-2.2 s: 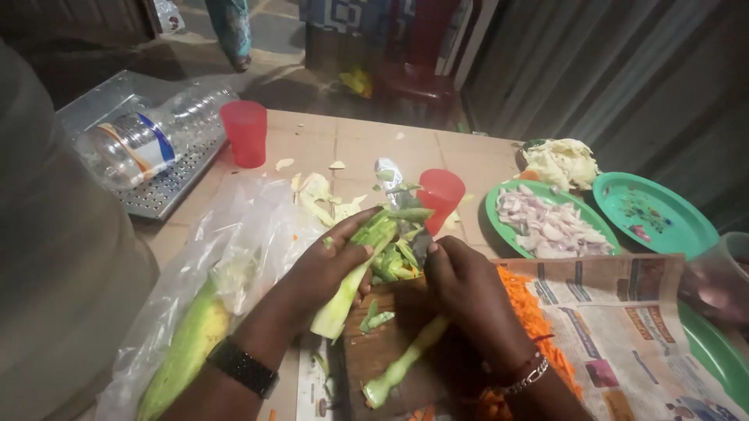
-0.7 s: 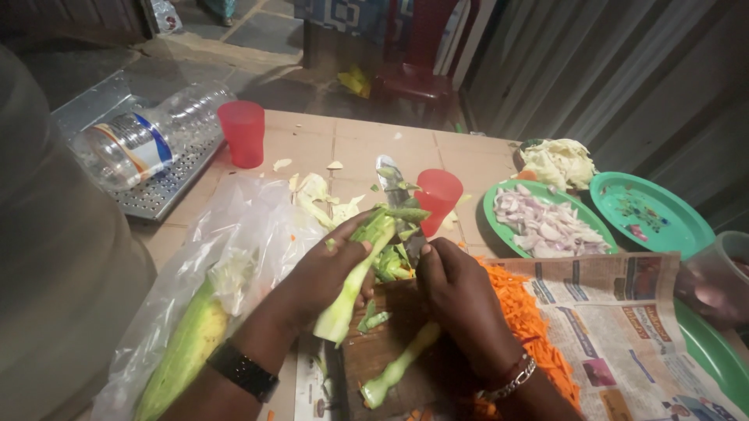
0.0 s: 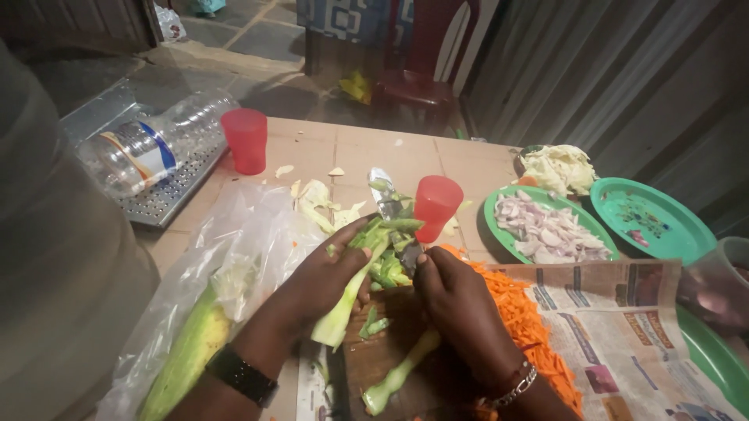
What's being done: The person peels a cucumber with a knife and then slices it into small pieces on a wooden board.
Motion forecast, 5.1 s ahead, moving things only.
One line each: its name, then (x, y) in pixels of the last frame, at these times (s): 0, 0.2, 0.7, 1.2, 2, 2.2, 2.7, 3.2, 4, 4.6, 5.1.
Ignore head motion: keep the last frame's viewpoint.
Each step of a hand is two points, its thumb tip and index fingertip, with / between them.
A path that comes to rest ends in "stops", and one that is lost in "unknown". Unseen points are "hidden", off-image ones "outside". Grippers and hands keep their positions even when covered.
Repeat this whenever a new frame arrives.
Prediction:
round-tipped kitchen knife: (399, 225) (398, 225) (391, 229) (375, 234) (389, 225) (394, 223) (389, 226) (383, 228) (379, 231) (374, 232) (370, 236)
left hand: (364, 252)/(374, 223) (368, 258)/(374, 229) (366, 256)/(374, 228) (368, 256)/(373, 249) (363, 261)/(371, 228) (363, 260)/(373, 226) (366, 261)/(377, 229) (371, 265)/(383, 244) (316, 209)/(380, 241) stops
right hand: (421, 257)/(419, 280) (422, 255)/(421, 274) (416, 259)/(419, 279) (408, 273)/(409, 274) (418, 261)/(420, 267) (422, 259)/(423, 267) (417, 260)/(419, 271) (412, 265)/(418, 278) (410, 266)/(414, 276) (404, 264)/(412, 278) (398, 267)/(405, 282)

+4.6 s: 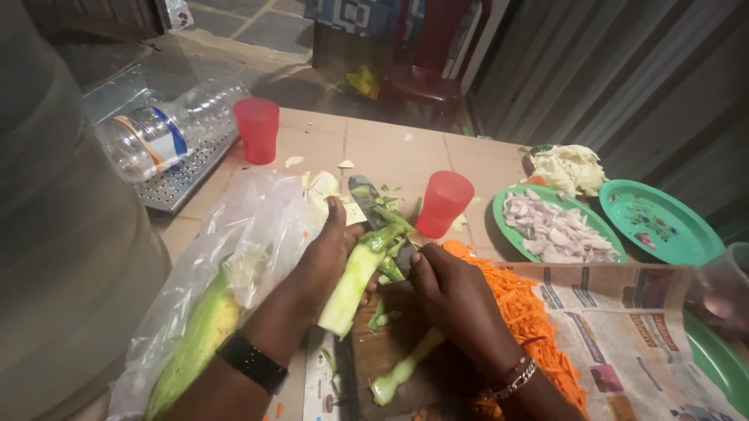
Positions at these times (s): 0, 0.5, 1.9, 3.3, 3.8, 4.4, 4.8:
partly peeled cucumber: (355, 278) (356, 281) (359, 277) (353, 261) (347, 258) (373, 233) (356, 222)
round-tipped kitchen knife: (386, 225) (382, 228) (374, 230) (420, 209) (411, 214) (412, 216) (404, 233)
left hand: (330, 199)/(396, 238) (333, 200)/(393, 235) (327, 205)/(366, 227) (373, 259)/(370, 205) (360, 260)/(341, 189) (343, 259)/(433, 238) (341, 253)/(404, 223)
right hand: (416, 258)/(423, 272) (410, 260)/(416, 275) (401, 263)/(408, 279) (445, 245)/(446, 256) (431, 253)/(442, 251) (425, 265)/(436, 257) (428, 279)/(432, 268)

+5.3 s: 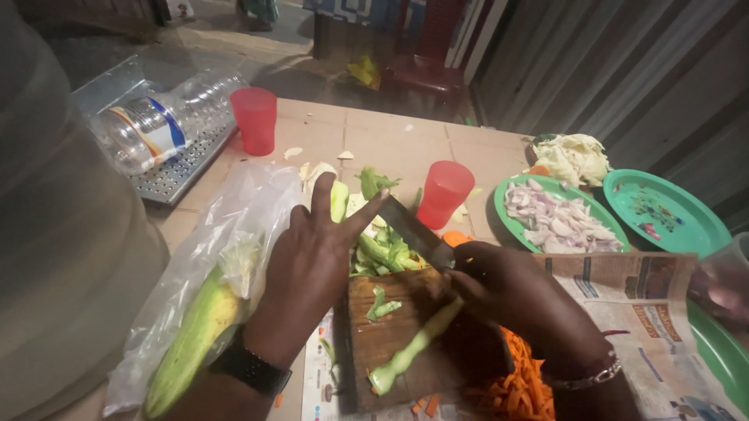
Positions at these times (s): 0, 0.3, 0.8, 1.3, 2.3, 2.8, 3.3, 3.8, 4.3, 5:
partly peeled cucumber: (338, 208) (335, 203) (335, 242) (349, 253) (337, 252) (334, 245) (323, 241) (326, 239) (334, 243) (345, 258)
round-tipped kitchen knife: (412, 229) (426, 223) (425, 195) (382, 211) (391, 210) (433, 193) (349, 180) (391, 170) (430, 169) (429, 184)
left hand: (325, 241)/(382, 195) (322, 238)/(371, 181) (354, 229)/(344, 190) (355, 240)/(361, 207) (347, 241)/(364, 206) (342, 233)/(350, 198) (337, 224)/(318, 196) (336, 224)/(317, 195) (349, 233)/(328, 195) (360, 253)/(354, 216)
right hand: (446, 279)/(448, 277) (463, 272)/(465, 277) (446, 250)/(453, 242) (420, 265)/(423, 243) (419, 260)/(426, 240) (424, 245)/(428, 243) (355, 216)/(367, 219) (392, 218)/(391, 219) (430, 235)/(425, 231) (448, 270)/(444, 215)

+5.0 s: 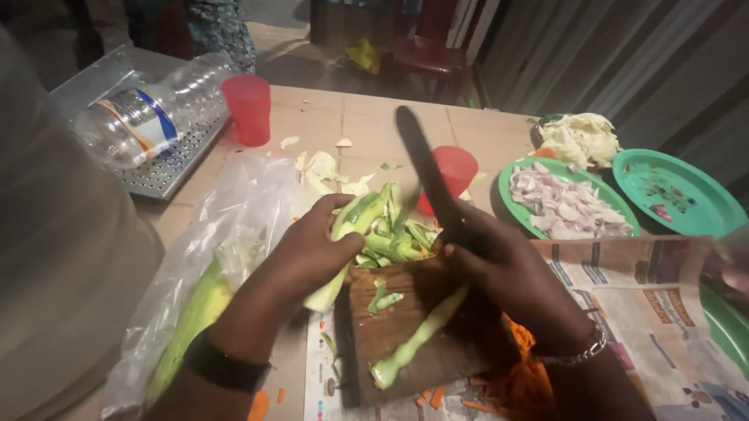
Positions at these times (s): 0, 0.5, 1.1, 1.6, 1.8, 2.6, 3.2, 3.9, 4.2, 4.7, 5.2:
partly peeled cucumber: (344, 246) (355, 242) (363, 238) (363, 230) (364, 231) (372, 239) (371, 241) (366, 245) stops
round-tipped kitchen knife: (427, 167) (377, 215) (432, 162) (423, 176) (421, 177) (419, 175) (415, 177) (409, 178) (408, 180) (412, 176) (404, 178)
left hand: (359, 239)/(351, 203) (369, 249)/(371, 220) (362, 202)/(373, 192) (358, 193)/(371, 184) (357, 192)/(370, 184) (375, 202)/(379, 191) (379, 204)/(389, 195) (378, 202)/(388, 197) (379, 206)/(389, 204) (374, 205)/(389, 196) (376, 209)/(385, 199)
right hand: (449, 254)/(444, 199) (432, 262)/(425, 226) (463, 222)/(444, 252) (458, 228)/(446, 262) (455, 228)/(447, 264) (452, 224)/(443, 263) (449, 225)/(441, 263) (445, 226)/(440, 262) (444, 229)/(444, 257) (446, 225)/(444, 252) (440, 227)/(440, 261)

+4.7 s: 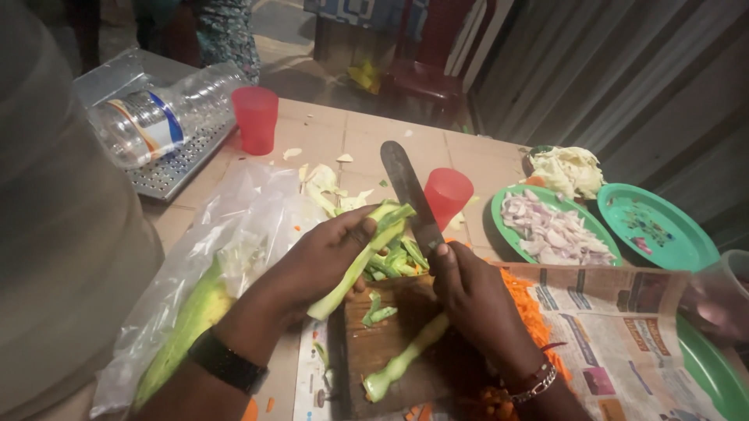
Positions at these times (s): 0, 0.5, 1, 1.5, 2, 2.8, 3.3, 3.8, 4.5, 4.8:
round-tipped kitchen knife: (412, 196) (405, 198) (405, 204) (411, 201) (410, 202) (399, 205) (392, 211) (387, 215) (377, 224) (378, 225)
left hand: (375, 222)/(388, 215) (377, 226)/(384, 217) (376, 224)/(384, 221) (373, 223)/(388, 220) (371, 220)/(389, 223) (376, 225)/(378, 220) (375, 227)/(373, 212) (373, 219)/(379, 235) (371, 217)/(372, 239) (354, 214)/(369, 236)
right hand: (442, 245)/(439, 272) (436, 247)/(434, 280) (436, 253)/(431, 283) (440, 250)/(436, 282) (438, 250)/(436, 283) (430, 253)/(428, 280) (426, 262)/(424, 280) (422, 263)/(419, 287) (413, 270)/(415, 300) (412, 267)/(416, 294)

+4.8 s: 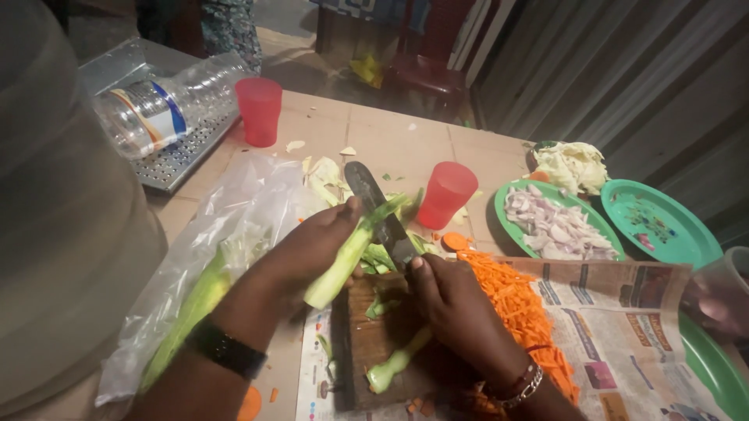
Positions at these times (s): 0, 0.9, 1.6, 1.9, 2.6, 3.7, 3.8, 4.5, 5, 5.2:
partly peeled cucumber: (350, 254) (349, 252) (350, 246) (349, 241) (342, 242) (352, 237) (356, 248) (350, 243) (404, 257) (404, 262)
round-tipped kitchen knife: (380, 215) (374, 217) (372, 222) (418, 193) (388, 201) (424, 182) (446, 156) (470, 168) (487, 177) (489, 177)
long strip of cucumber peel: (404, 354) (404, 354) (404, 354) (404, 354) (404, 354) (404, 354) (404, 354) (404, 354) (419, 341) (425, 312)
left hand: (357, 204)/(371, 227) (366, 219)/(374, 231) (361, 208)/(371, 225) (347, 190)/(372, 205) (348, 201)/(366, 211) (361, 211)/(381, 206) (368, 227)/(384, 212) (369, 227)/(372, 205) (438, 355)/(430, 278) (414, 336)/(421, 283)
right hand: (415, 258)/(418, 285) (411, 262)/(415, 289) (410, 266)/(411, 301) (447, 243)/(432, 273) (423, 257)/(430, 242) (463, 229)/(453, 231) (482, 217)/(450, 245) (479, 199)/(426, 210) (528, 200)/(473, 202) (530, 202)/(477, 203)

